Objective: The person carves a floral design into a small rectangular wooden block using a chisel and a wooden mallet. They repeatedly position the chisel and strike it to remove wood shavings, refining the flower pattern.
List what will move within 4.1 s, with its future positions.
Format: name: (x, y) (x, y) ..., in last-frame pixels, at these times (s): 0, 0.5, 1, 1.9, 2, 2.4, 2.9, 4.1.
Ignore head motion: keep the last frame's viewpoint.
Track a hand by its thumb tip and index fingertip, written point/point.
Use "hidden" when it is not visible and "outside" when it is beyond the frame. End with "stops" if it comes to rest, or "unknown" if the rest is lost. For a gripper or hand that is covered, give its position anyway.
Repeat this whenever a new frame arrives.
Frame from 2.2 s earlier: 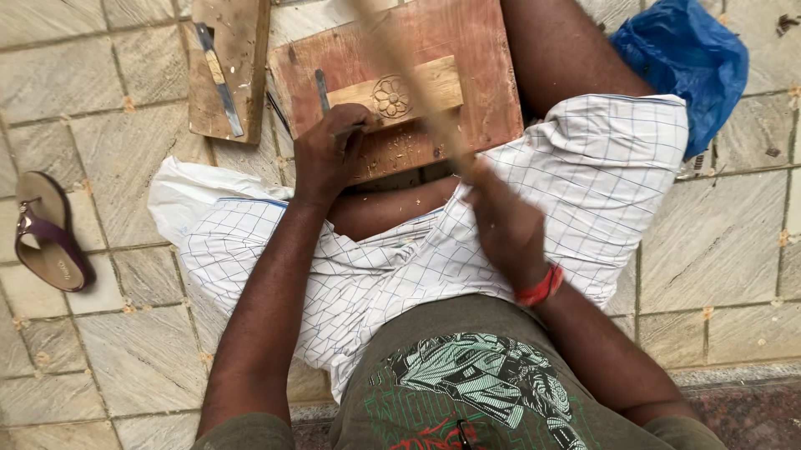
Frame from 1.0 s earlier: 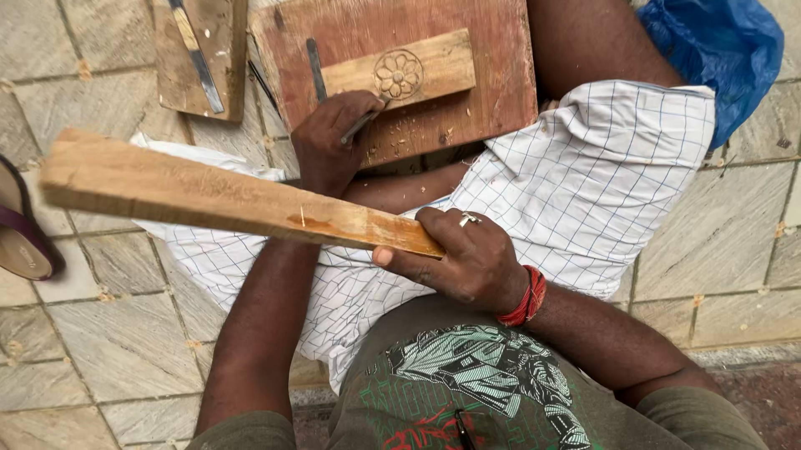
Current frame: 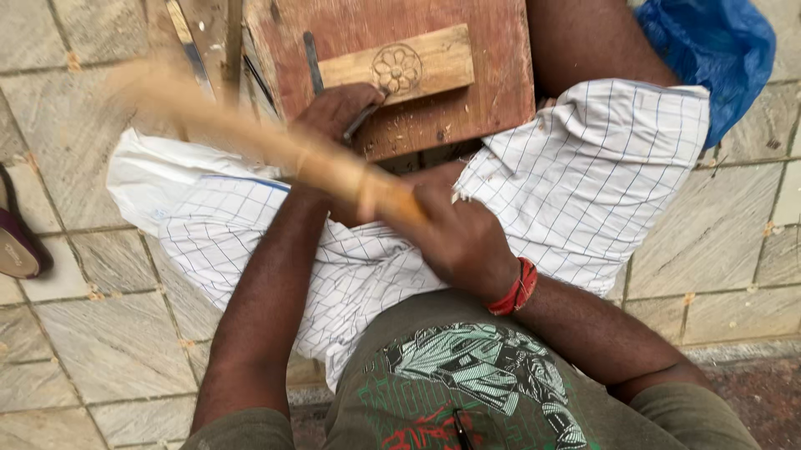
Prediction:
wooden mallet: (269, 140) (268, 173) (221, 233) (267, 137) (255, 165) (264, 165) (546, 36) (502, 59)
thin metal chisel: (360, 117) (347, 99) (355, 116) (343, 96) (341, 94) (335, 84) (256, 80) (326, 103)
left hand: (380, 111)/(375, 94) (369, 92)/(362, 85) (369, 107)/(371, 94) (368, 95)/(364, 86) (349, 70)/(347, 64) (349, 81)/(342, 70) (273, 78)/(276, 79) (269, 107)/(267, 107)
right hand: (404, 227)/(371, 203) (406, 240)/(368, 218) (395, 256)/(361, 247) (399, 220)/(369, 197) (394, 230)/(367, 209) (405, 231)/(384, 212) (525, 118)/(561, 72) (493, 138)/(521, 91)

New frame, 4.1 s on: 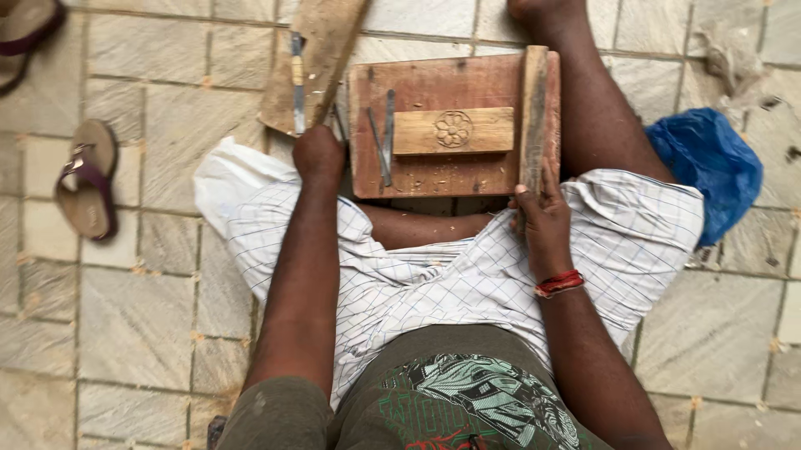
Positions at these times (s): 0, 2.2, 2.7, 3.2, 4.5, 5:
wooden mallet: (533, 131) hidden hidden (359, 48) hidden hidden
long dark metal chisel: (339, 122) (404, 96) (397, 102) (393, 114) (389, 101) (396, 99)
left hand: (331, 139)/(329, 139) (410, 102)/(400, 92) (406, 106)/(399, 96) (408, 117)/(400, 110) (410, 99)/(402, 97) (412, 96)/(404, 97)

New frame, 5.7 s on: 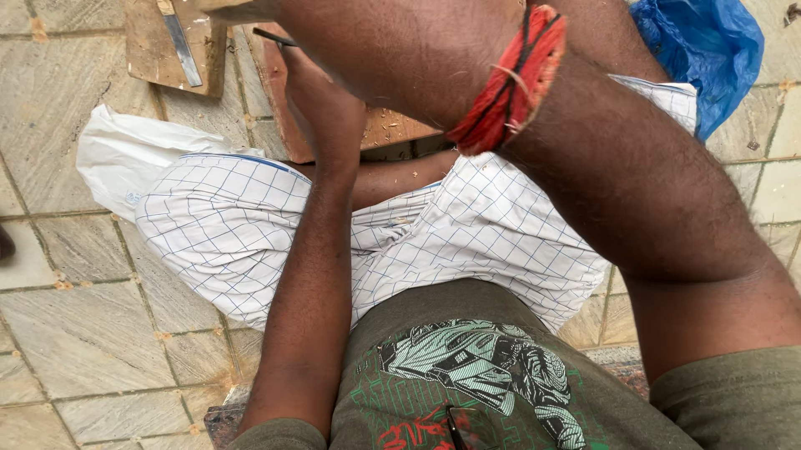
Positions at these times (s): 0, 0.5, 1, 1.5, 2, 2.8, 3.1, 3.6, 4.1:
wooden mallet: (235, 9) (242, 59) (395, 30) (515, 49) (504, 48) (427, 256) (418, 243) (381, 280) (371, 256)
long dark metal chisel: (288, 41) (367, 105) (432, 158) (326, 109) (432, 138) (409, 142) (396, 150) (393, 145) (391, 145)
left hand: (355, 45)/(309, 36) (369, 74)/(326, 53) (440, 147)/(423, 142) (340, 102)/(341, 96) (460, 158)/(462, 144) (435, 158)/(426, 144) (419, 147)/(418, 139) (419, 154)/(400, 166) (421, 157)/(404, 153)
right hand: (320, 22)/(321, 10) (289, 44)/(264, 21) (498, 86)/(487, 19) (534, 118)/(531, 90) (521, 117)/(520, 97) (465, 226)/(474, 198) (464, 220)/(470, 195) (442, 244)/(445, 213) (442, 219)/(450, 202)

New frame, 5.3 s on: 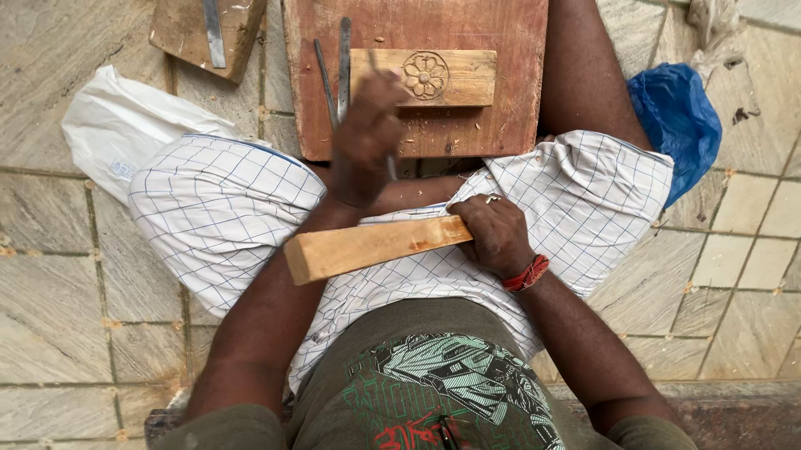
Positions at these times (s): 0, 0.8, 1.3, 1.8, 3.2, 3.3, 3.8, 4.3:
wooden mallet: (386, 243) (572, 77) (506, 36) hidden (580, 61) (585, 75) (586, 95) (619, 106)
long dark metal chisel: (382, 115) (356, 42) (389, 41) (363, 40) (363, 43) (379, 37) (428, 52) (463, 67)
left hand: (403, 120)/(395, 129) (377, 50)/outside (391, 47)/(379, 25) (383, 52)/(369, 40) (386, 48)/(376, 27) (395, 45)/(381, 19) (431, 52)/(433, 39) (436, 62)/(456, 56)
right hand: (445, 220)/(454, 206) (539, 155)/(528, 140) (502, 83)/(515, 26) (448, 17)/outside (562, 112)/(601, 55) (571, 126)/(607, 78) (573, 143)/(610, 100) (562, 148)/(619, 118)

